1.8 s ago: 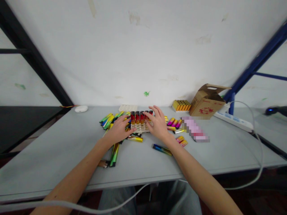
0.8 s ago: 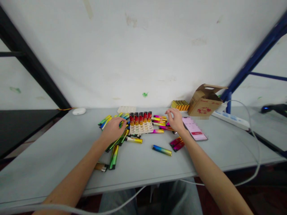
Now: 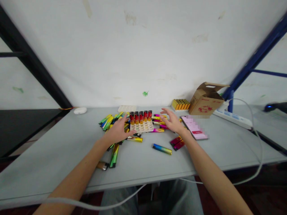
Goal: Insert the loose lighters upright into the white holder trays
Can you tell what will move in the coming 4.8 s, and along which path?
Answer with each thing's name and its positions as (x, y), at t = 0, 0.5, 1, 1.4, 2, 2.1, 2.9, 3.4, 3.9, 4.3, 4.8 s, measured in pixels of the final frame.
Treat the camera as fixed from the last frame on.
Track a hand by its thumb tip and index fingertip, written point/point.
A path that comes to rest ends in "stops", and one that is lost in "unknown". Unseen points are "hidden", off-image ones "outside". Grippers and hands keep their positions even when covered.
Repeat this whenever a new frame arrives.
left hand: (136, 131)/(129, 116) (137, 133)/(135, 118) (137, 131)/(134, 119) (137, 130)/(134, 117) (139, 133)/(137, 119) (138, 134)/(136, 120) (136, 132)/(132, 117) stops
right hand: (161, 117)/(160, 110) (149, 133)/(150, 115) (147, 133)/(149, 115) (148, 133)/(149, 113) (148, 135)/(149, 116) (148, 135)/(148, 117) (155, 133)/(157, 115) (160, 120)/(160, 119) (165, 118)/(164, 120) stops

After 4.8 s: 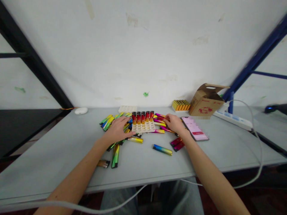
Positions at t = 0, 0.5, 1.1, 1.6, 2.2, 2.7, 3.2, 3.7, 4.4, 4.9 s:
red and gold lighter: (162, 116) (163, 113) (168, 111) (166, 116) (165, 118) (166, 118) (167, 118) (167, 118) (163, 120) (160, 121)
left hand: (135, 132)/(131, 118) (136, 132)/(131, 118) (126, 119)/(129, 116) (92, 107)/(113, 111) (98, 106)/(116, 113) (102, 107)/(118, 114) (103, 106)/(118, 115) (104, 107)/(119, 115) (107, 107)/(121, 117) (109, 109)/(122, 114)
right hand: (164, 119)/(165, 119) (166, 114)/(164, 114) (166, 110)/(166, 110) (165, 111)/(162, 114) (165, 109)/(166, 121) (168, 110)/(168, 122) (168, 109)/(168, 120) (166, 111)/(167, 119) (162, 114)/(163, 122) (161, 113)/(158, 121)

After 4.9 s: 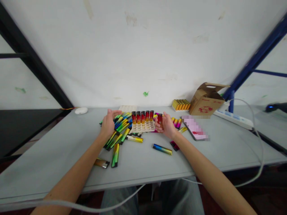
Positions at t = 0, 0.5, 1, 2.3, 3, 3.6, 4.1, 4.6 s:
white holder tray with red lighters: (143, 125) (143, 125) (143, 125) (143, 125) (143, 125) (143, 125) (143, 118) (143, 121)
red and gold lighter: (160, 120) (160, 118) (156, 118) (149, 118) hidden hidden hidden hidden
left hand: (109, 108)/(121, 114) (91, 106)/(107, 112) (109, 112)/(113, 115) (120, 115)/(125, 119) (133, 127)/(131, 117) (137, 132)/(135, 120) (137, 125)/(134, 113) (137, 129)/(134, 116)
right hand: (161, 112)/(158, 121) (156, 118)/(154, 119) (154, 119)/(152, 119) (150, 120)/(150, 114) (154, 119)/(159, 105) (147, 133)/(148, 114) (148, 124)/(149, 109) (147, 129)/(149, 113)

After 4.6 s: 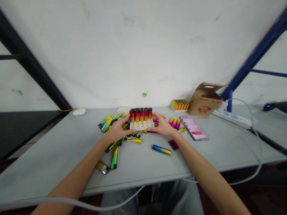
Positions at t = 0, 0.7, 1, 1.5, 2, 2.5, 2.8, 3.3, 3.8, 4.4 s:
white holder tray with red lighters: (142, 122) (141, 125) (142, 126) (142, 127) (142, 127) (148, 125) (148, 125) (143, 126) (140, 126) (140, 126)
left hand: (136, 130)/(133, 117) (136, 133)/(133, 120) (136, 133)/(133, 122) (136, 135)/(132, 122) (136, 136)/(133, 122) (132, 134)/(129, 121) (131, 128)/(128, 118) (126, 125)/(121, 120) (127, 131)/(127, 121) (135, 133)/(131, 121)
right hand: (146, 130)/(148, 114) (152, 126)/(153, 115) (157, 122)/(154, 119) (157, 123)/(154, 118) (148, 135)/(147, 119) (154, 132)/(153, 117) (154, 131)/(154, 117) (149, 132)/(149, 118) (146, 133)/(148, 118) (161, 119)/(159, 119)

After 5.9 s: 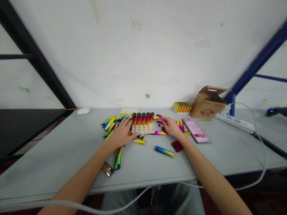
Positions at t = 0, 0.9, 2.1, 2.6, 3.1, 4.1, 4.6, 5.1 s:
gold lighter with silver top: hidden (162, 126) (162, 125) (160, 122) (164, 119) (166, 118) (172, 116) (173, 117)
left hand: (138, 133)/(134, 122) (137, 133)/(132, 123) (136, 133)/(132, 124) (136, 133)/(131, 119) (136, 133)/(131, 118) (136, 133)/(132, 120) (131, 121)/(130, 116) (128, 118)/(129, 116)
right hand: (163, 122)/(159, 120) (165, 121)/(162, 118) (161, 126)/(160, 126) (158, 122)/(158, 121) (165, 113)/(165, 110) (162, 113)/(162, 117) (176, 106)/(173, 120) (175, 107)/(175, 121)

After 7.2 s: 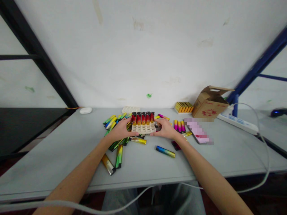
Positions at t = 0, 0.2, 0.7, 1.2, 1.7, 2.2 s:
white holder tray with red lighters: (143, 126) (146, 119) (154, 114) (146, 124) (142, 128) (142, 128)
gold lighter with silver top: (158, 125) (162, 121) (170, 117) (163, 121) (158, 124) (158, 128)
left hand: (139, 133)/(137, 119) (142, 127)/(138, 112) (149, 121)/(149, 107) (141, 131)/(140, 117) (137, 137)/(135, 123) (137, 137)/(133, 124)
right hand: (150, 136)/(151, 124) (153, 130)/(154, 118) (160, 124)/(160, 112) unknown

